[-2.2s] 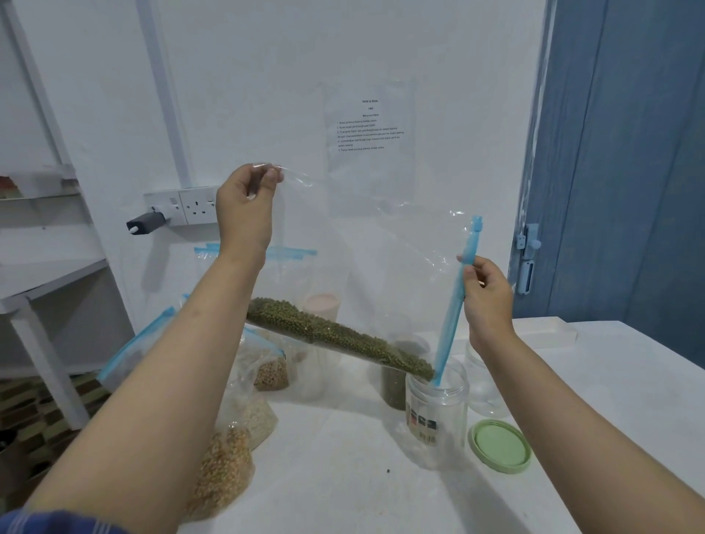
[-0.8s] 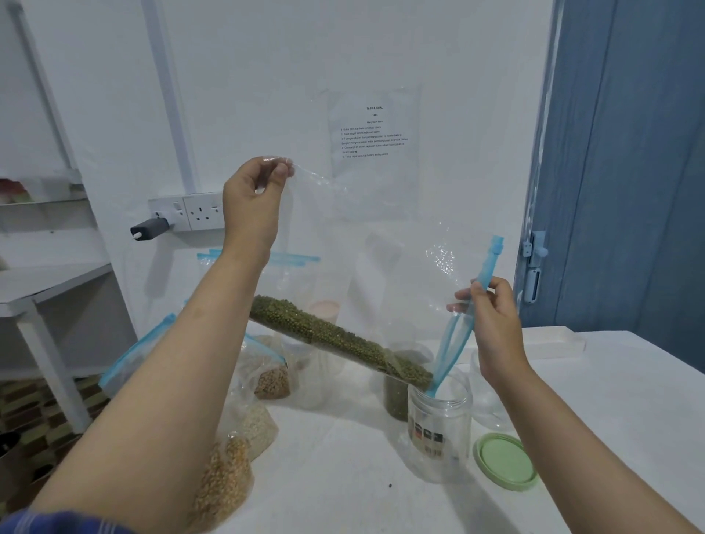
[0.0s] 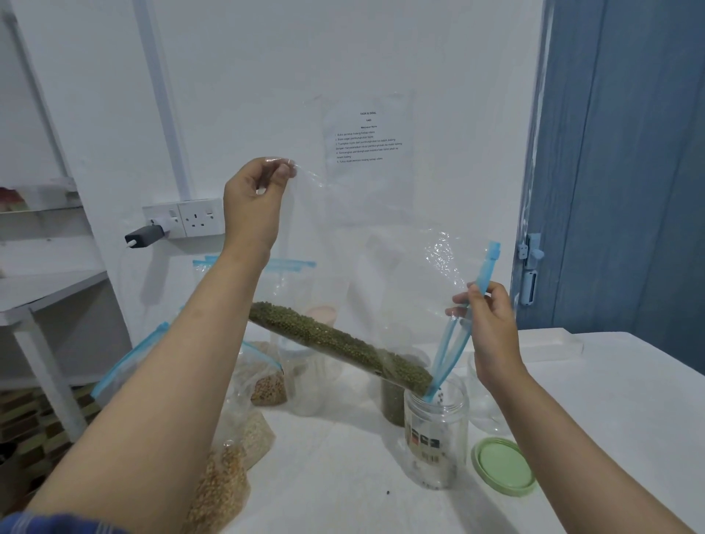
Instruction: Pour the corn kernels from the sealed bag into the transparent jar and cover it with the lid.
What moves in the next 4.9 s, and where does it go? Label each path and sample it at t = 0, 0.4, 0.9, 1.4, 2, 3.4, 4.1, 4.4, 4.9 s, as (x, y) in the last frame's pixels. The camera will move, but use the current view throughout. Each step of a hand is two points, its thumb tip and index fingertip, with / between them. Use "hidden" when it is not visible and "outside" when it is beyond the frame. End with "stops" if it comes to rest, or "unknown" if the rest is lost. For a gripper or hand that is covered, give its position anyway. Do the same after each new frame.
left hand: (283, 169)/(291, 166) (284, 171)/(292, 168) (282, 174)/(294, 173) (275, 229)/(303, 175) (269, 227)/(296, 173) (274, 222)/(281, 194) (278, 218)/(287, 196) (280, 220)/(290, 198) (281, 217)/(287, 215)
right hand: (474, 284)/(468, 287) (475, 282)/(468, 286) (474, 286)/(467, 288) (476, 290)/(469, 291) (481, 294)/(471, 295) (491, 299)/(479, 300) (490, 299)/(480, 301) (492, 300)/(480, 304) (490, 303)/(476, 308)

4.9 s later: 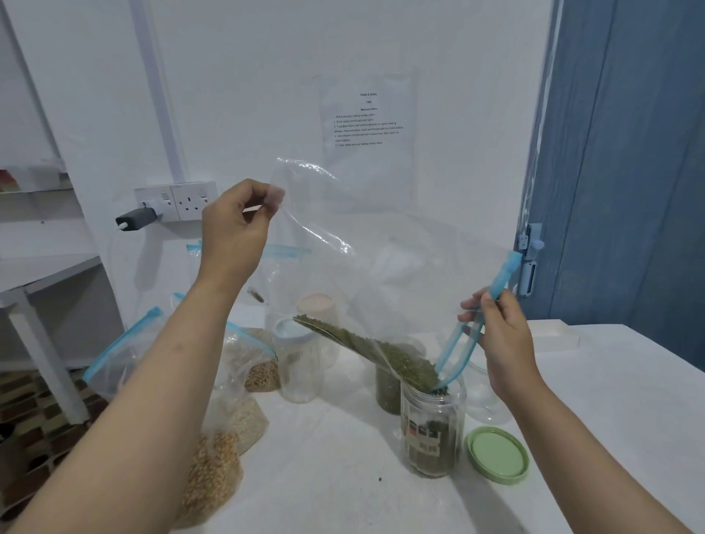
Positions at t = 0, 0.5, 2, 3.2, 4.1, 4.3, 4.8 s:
clear zip bag with blue seal: (367, 280) (369, 277) (382, 273) (389, 271) (393, 267) stops
left hand: (274, 200)/(280, 198) (261, 211)/(278, 200) (286, 202)/(290, 199) (294, 244)/(296, 212) (295, 245)/(301, 235) (294, 245)/(299, 233) (300, 252)/(285, 243)
right hand: (489, 293)/(474, 297) (487, 293)/(471, 299) (497, 297)/(482, 302) (500, 301)/(482, 303) (501, 303)/(484, 305) (501, 302)/(483, 305) (503, 309)/(486, 311)

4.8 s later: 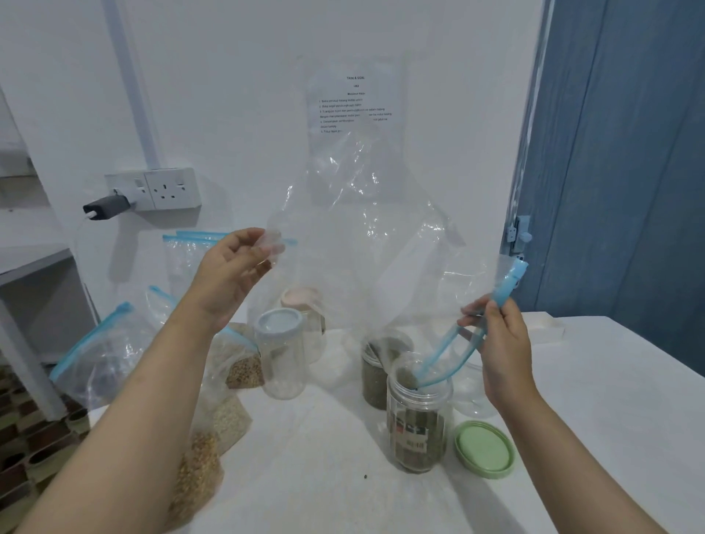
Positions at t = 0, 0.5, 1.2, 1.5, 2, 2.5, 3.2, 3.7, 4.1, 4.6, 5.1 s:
clear zip bag with blue seal: (380, 258) (382, 253) (382, 253) (385, 252) (383, 251) (376, 251) (407, 250) (426, 251) (454, 248) (454, 236) (451, 241)
left hand: (281, 244)/(265, 234) (264, 228)/(267, 228) (268, 230)/(268, 242) (272, 235)/(274, 236) (272, 237)/(272, 239) (316, 283)/(273, 266) (377, 310)/(371, 279) (388, 309)/(393, 276) (402, 297)/(396, 264) (402, 291)/(396, 268) (401, 358)/(403, 351)
right hand: (492, 303)/(475, 306) (505, 313)/(486, 313) (505, 311)/(486, 311) (502, 312)/(484, 313) (499, 310)/(482, 311) (494, 309)/(476, 308) (517, 332)/(508, 319) (534, 309)/(525, 297) (561, 336)/(549, 327) (559, 325)/(552, 318) (554, 330)/(548, 323)

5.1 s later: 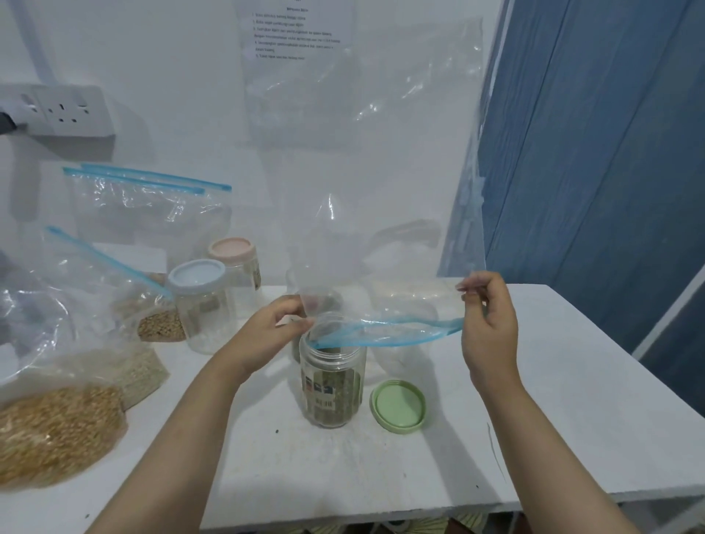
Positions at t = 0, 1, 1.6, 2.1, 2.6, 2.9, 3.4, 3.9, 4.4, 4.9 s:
clear zip bag with blue seal: (377, 193) (384, 183) (388, 175) (394, 224) (404, 248) (403, 248) (399, 269) (393, 278) (377, 267) (376, 261)
left hand: (315, 317)/(320, 310) (319, 318)/(331, 285) (328, 309)/(333, 300) (330, 317)/(311, 320) (325, 316)/(338, 292) (322, 319)/(329, 298) (321, 311)/(326, 312) (319, 304)/(318, 287) (290, 278)/(296, 260) (279, 258)/(287, 243)
right hand: (472, 295)/(463, 287) (467, 289)/(459, 279) (474, 288)/(465, 276) (477, 287)/(471, 275) (476, 288)/(469, 273) (474, 289)/(467, 274) (472, 291)/(462, 277) (468, 288)/(459, 273) (466, 238)/(472, 226) (479, 230)/(467, 210)

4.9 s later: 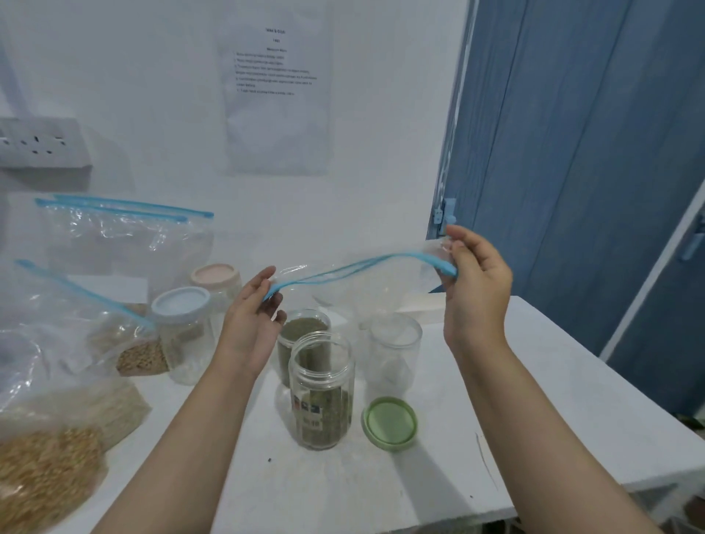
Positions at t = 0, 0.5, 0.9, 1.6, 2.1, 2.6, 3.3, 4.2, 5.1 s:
clear zip bag with blue seal: (363, 282) (374, 268) (411, 257) (528, 383) (514, 401) (514, 407) (504, 392) (498, 397) (508, 401)
left hand: (268, 283)/(276, 268) (273, 257)/(282, 256) (305, 245)/(314, 245) (449, 293)/(439, 291) (456, 339)/(436, 331) (489, 366)/(453, 356) (475, 383)/(474, 380) (511, 434)/(499, 400) (490, 394)/(471, 382)
right hand: (456, 249)/(445, 231) (468, 202)/(456, 194) (526, 157)/(511, 146) (610, 303)/(597, 293) (537, 328)/(530, 313) (528, 383)/(517, 369) (535, 382)/(523, 369) (536, 399)/(524, 379) (549, 405)/(531, 368)

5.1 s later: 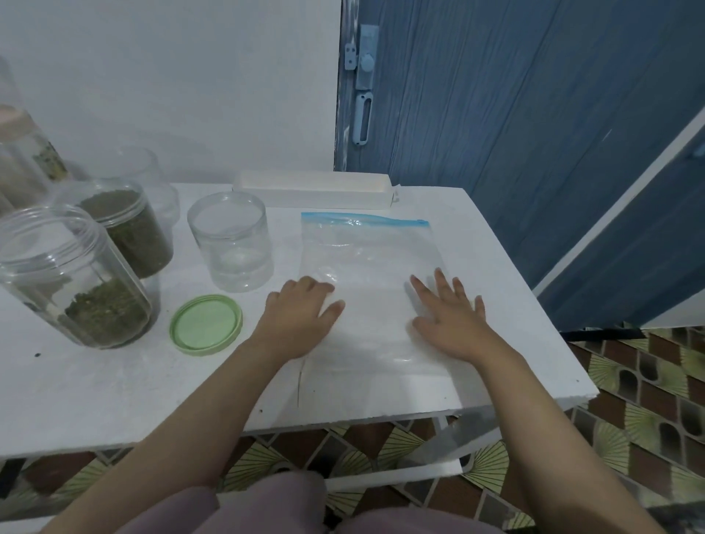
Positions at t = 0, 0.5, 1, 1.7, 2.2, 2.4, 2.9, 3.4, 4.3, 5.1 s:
clear zip bag with blue seal: (372, 308) (357, 306) (357, 297) (365, 295) (365, 298) (360, 285) stops
green jar lid: (206, 324) (206, 324) (206, 324) (206, 324) (206, 324) (206, 324) (206, 324) (182, 321) (7, 240) (16, 242)
long white tray: (314, 189) (314, 189) (318, 191) (389, 233) (429, 245) stops
left hand: (339, 300)/(332, 284) (332, 294)/(319, 290) (331, 280)/(317, 260) (339, 270)/(324, 250) (328, 263)/(323, 246) (313, 268)/(319, 245) (41, 263)/(19, 225) (46, 279)/outside (2, 287)/(23, 230) outside/(13, 226)
right hand: (416, 316)/(414, 274) (370, 225)/(367, 199) (385, 202)/(380, 204) (396, 274)/(392, 256) (423, 291)/(419, 260) (402, 280)/(398, 256) (195, 254)/(177, 247) (165, 343)/(185, 300) outside/(5, 240) (63, 237)/(62, 229)

